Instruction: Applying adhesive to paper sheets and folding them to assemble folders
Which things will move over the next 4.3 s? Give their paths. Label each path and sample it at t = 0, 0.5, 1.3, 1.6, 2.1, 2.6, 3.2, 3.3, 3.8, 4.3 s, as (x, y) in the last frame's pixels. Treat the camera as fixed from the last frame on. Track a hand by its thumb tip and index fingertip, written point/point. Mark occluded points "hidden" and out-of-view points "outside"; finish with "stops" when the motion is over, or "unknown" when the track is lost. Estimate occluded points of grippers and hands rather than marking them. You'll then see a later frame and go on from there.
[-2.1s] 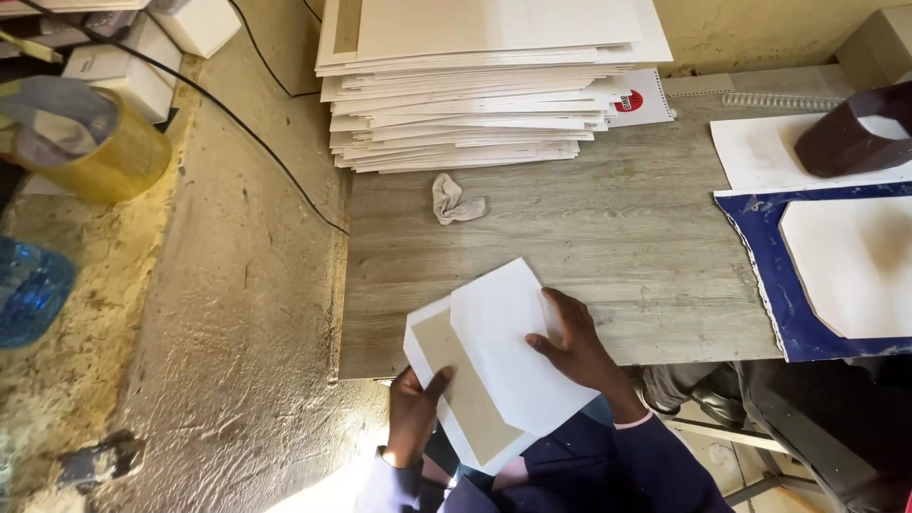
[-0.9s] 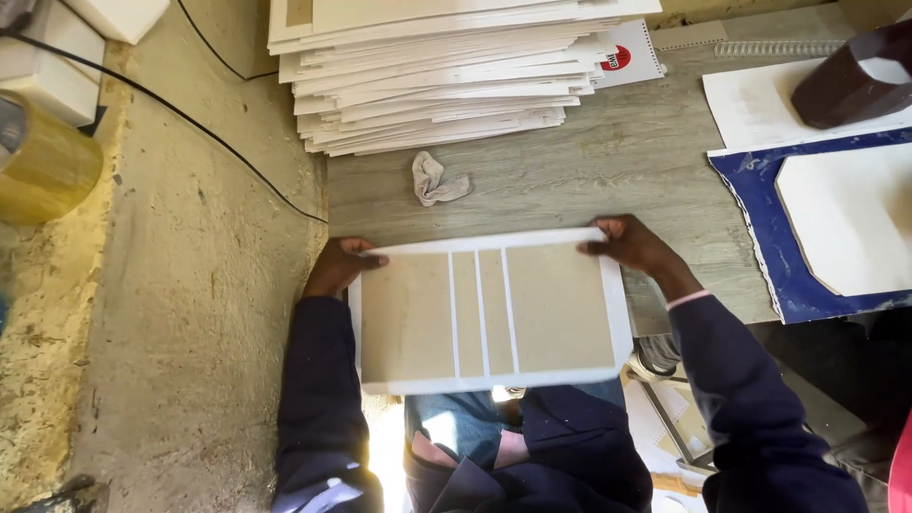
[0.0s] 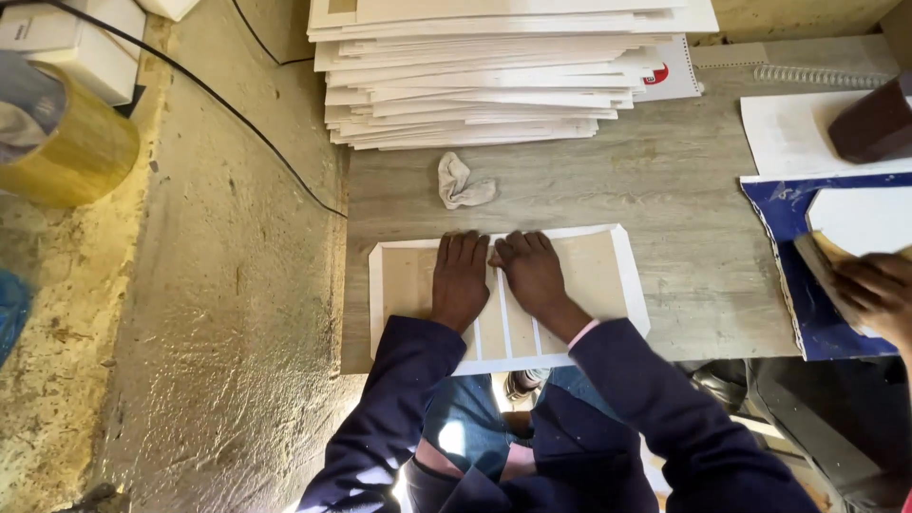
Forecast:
white paper folder cover with cardboard panels: (504, 302) (505, 305) (501, 304) (501, 306) (501, 306) (498, 309) (511, 365) (521, 359) (569, 289) (505, 283)
small off-white cloth rag: (462, 184) (462, 184) (462, 184) (462, 184) (575, 232) (446, 230) (442, 187) stops
left hand: (475, 267)/(486, 243) (466, 274)/(486, 250) (436, 264)/(437, 247) (435, 260)/(424, 241) (424, 264)/(422, 251) (437, 292)/(430, 317) (425, 342)/(414, 339) (446, 318)/(438, 312) (481, 358)/(472, 342) (426, 251)/(421, 231)
right hand: (496, 262)/(500, 248) (499, 264)/(520, 237) (521, 267)/(555, 232) (500, 232)/(502, 208) (568, 243)/(565, 241) (435, 242)/(442, 225) (487, 288)/(483, 229) (466, 314)/(450, 239) (622, 171)/(608, 143) (527, 248)/(549, 215)

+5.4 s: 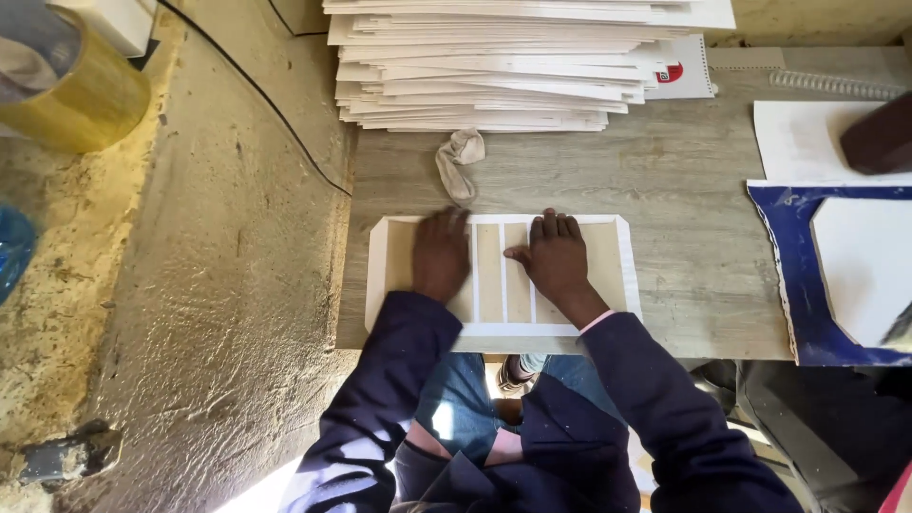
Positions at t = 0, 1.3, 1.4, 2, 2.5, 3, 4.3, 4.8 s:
white paper folder cover with cardboard panels: (503, 276) (502, 273) (504, 274) (500, 276) (489, 283) (500, 343) (491, 326) (500, 331)
small off-white cloth rag: (457, 162) (492, 167) (536, 193) (439, 196) (367, 196) (512, 229) (544, 148) (544, 148)
left hand: (466, 238)/(468, 214) (443, 235)/(446, 215) (442, 236)/(445, 217) (443, 239)/(444, 224) (460, 284)/(445, 293) (416, 354)/(410, 353) (409, 208)/(416, 204) (411, 228)/(415, 217)
right hand: (508, 249)/(539, 222) (526, 217)/(520, 209) (587, 218)/(581, 214) (476, 212)/(477, 208) (407, 208)/(410, 196) (527, 266)/(525, 273) (544, 193)/(540, 192) (550, 198)/(546, 203)

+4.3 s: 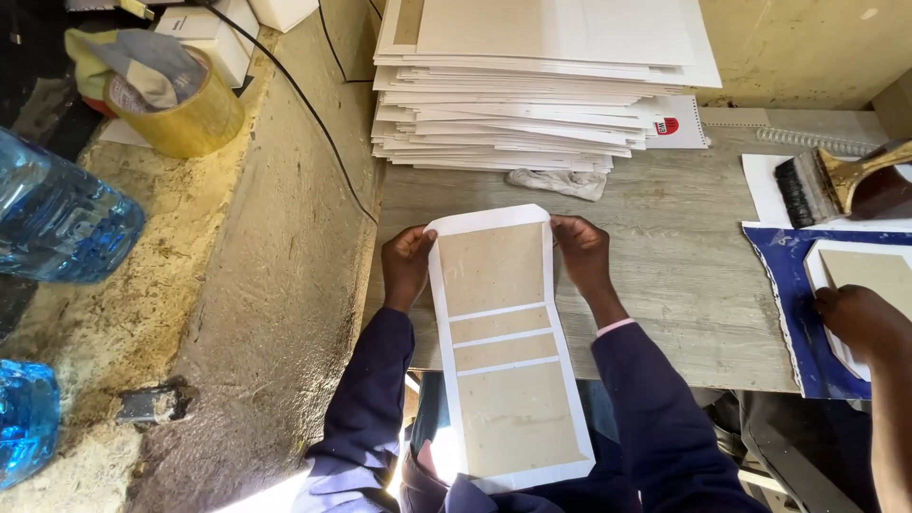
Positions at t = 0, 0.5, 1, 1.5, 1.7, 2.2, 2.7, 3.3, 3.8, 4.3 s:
small off-white cloth rag: (559, 182) (559, 182) (559, 182) (559, 182) (559, 182) (559, 182) (559, 182) (559, 182) (535, 210) (474, 193)
left hand: (431, 230)/(438, 227) (432, 247)/(436, 238) (440, 254)/(444, 247) (453, 238)/(453, 236) (460, 237)/(460, 231) (473, 267)/(471, 246) (475, 262)/(477, 246) (480, 262)/(480, 253) (471, 262)/(475, 261) (443, 252)/(450, 247)
right hand: (553, 221)/(550, 221) (558, 228)/(554, 233) (568, 234)/(565, 237) (543, 238)/(538, 227) (485, 258)/(491, 223) (485, 263)/(487, 249) (499, 262)/(533, 235) (478, 229)/(468, 224) (502, 254)/(497, 254) (540, 199)/(540, 176)

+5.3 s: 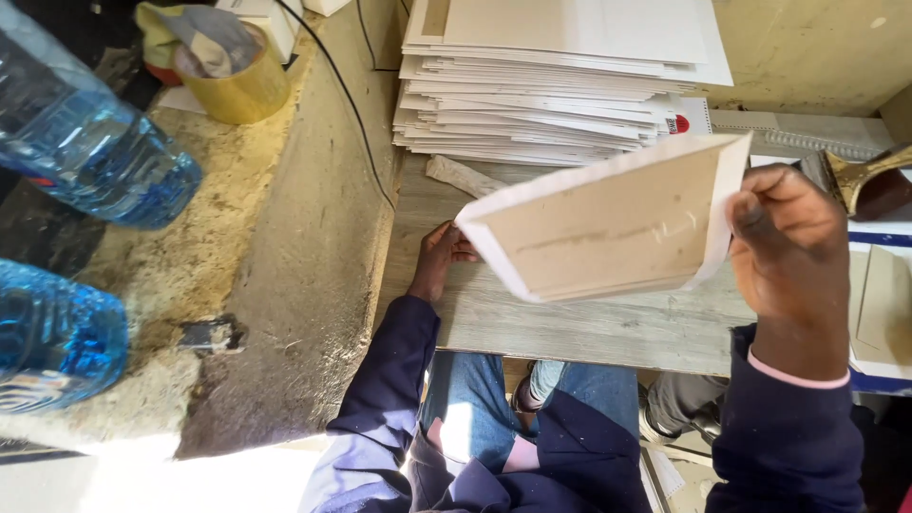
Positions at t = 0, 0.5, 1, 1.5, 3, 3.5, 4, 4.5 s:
white paper folder cover with cardboard panels: (598, 228) (546, 327) (541, 322) (535, 324) (538, 333) stops
small off-white cloth rag: (463, 177) (463, 177) (463, 177) (463, 177) (463, 177) (463, 177) (463, 177) (511, 212)
left hand: (458, 223)/(473, 223) (457, 207)/(485, 215) (483, 219)/(488, 211) (480, 219)/(484, 213) (488, 243)/(495, 233) (502, 249)/(502, 232) (505, 249)/(508, 228) (503, 253)/(511, 244)
right hand: (743, 197)/(745, 190) (616, 236)/(614, 235) (603, 220)/(603, 213) (609, 225)/(602, 223) (506, 247)/(514, 230) (512, 257)/(521, 236) (521, 251)/(545, 235) (536, 236)/(538, 236)

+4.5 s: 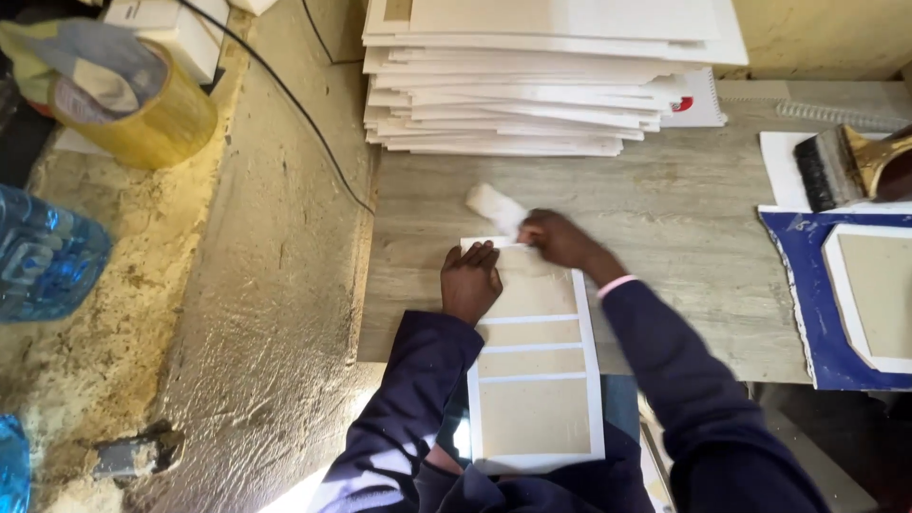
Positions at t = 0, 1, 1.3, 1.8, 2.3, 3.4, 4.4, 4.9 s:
white paper folder cover with cardboard panels: (532, 349) (501, 285) (571, 240) (535, 269) stops
small off-white cloth rag: (499, 211) (634, 207) (655, 248) (591, 256) (582, 214) (570, 250) (543, 207) (531, 192)
left hand: (491, 261)/(500, 251) (492, 314)/(456, 234) (559, 325)/(590, 268) (514, 269)/(491, 244) (510, 269)/(493, 247) (493, 268)/(493, 246) (486, 268)/(482, 245) (485, 268)/(482, 244)
right hand: (527, 239)/(529, 240) (632, 245)/(630, 242) (670, 238)/(664, 232) (558, 296)/(561, 292) (552, 247)/(556, 251) (542, 291)/(539, 286) (507, 242)/(512, 240) (499, 225)/(501, 226)

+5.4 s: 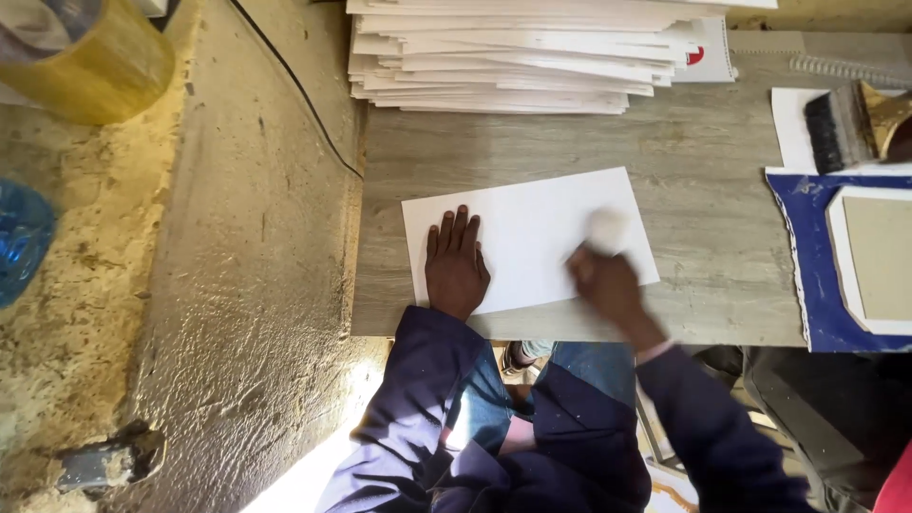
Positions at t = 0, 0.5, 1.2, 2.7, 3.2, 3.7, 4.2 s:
white paper folder cover with cardboard panels: (529, 242) (528, 243) (522, 245) (532, 252) (596, 255) outside outside
small off-white cloth rag: (603, 234) (565, 165) (671, 249) (425, 295) (409, 255) (432, 256) (429, 260)
left hand: (476, 245)/(476, 219) (477, 246)/(475, 219) (491, 258)/(502, 243) (398, 291)/(409, 268) (388, 282)/(392, 260) (408, 279)/(410, 262) (405, 272)/(404, 261)
right hand: (572, 272)/(580, 268) (556, 177)/(561, 182) (593, 228)/(611, 233) (464, 317)/(464, 271) (578, 324)/(570, 300) outside (529, 274)/(517, 264)

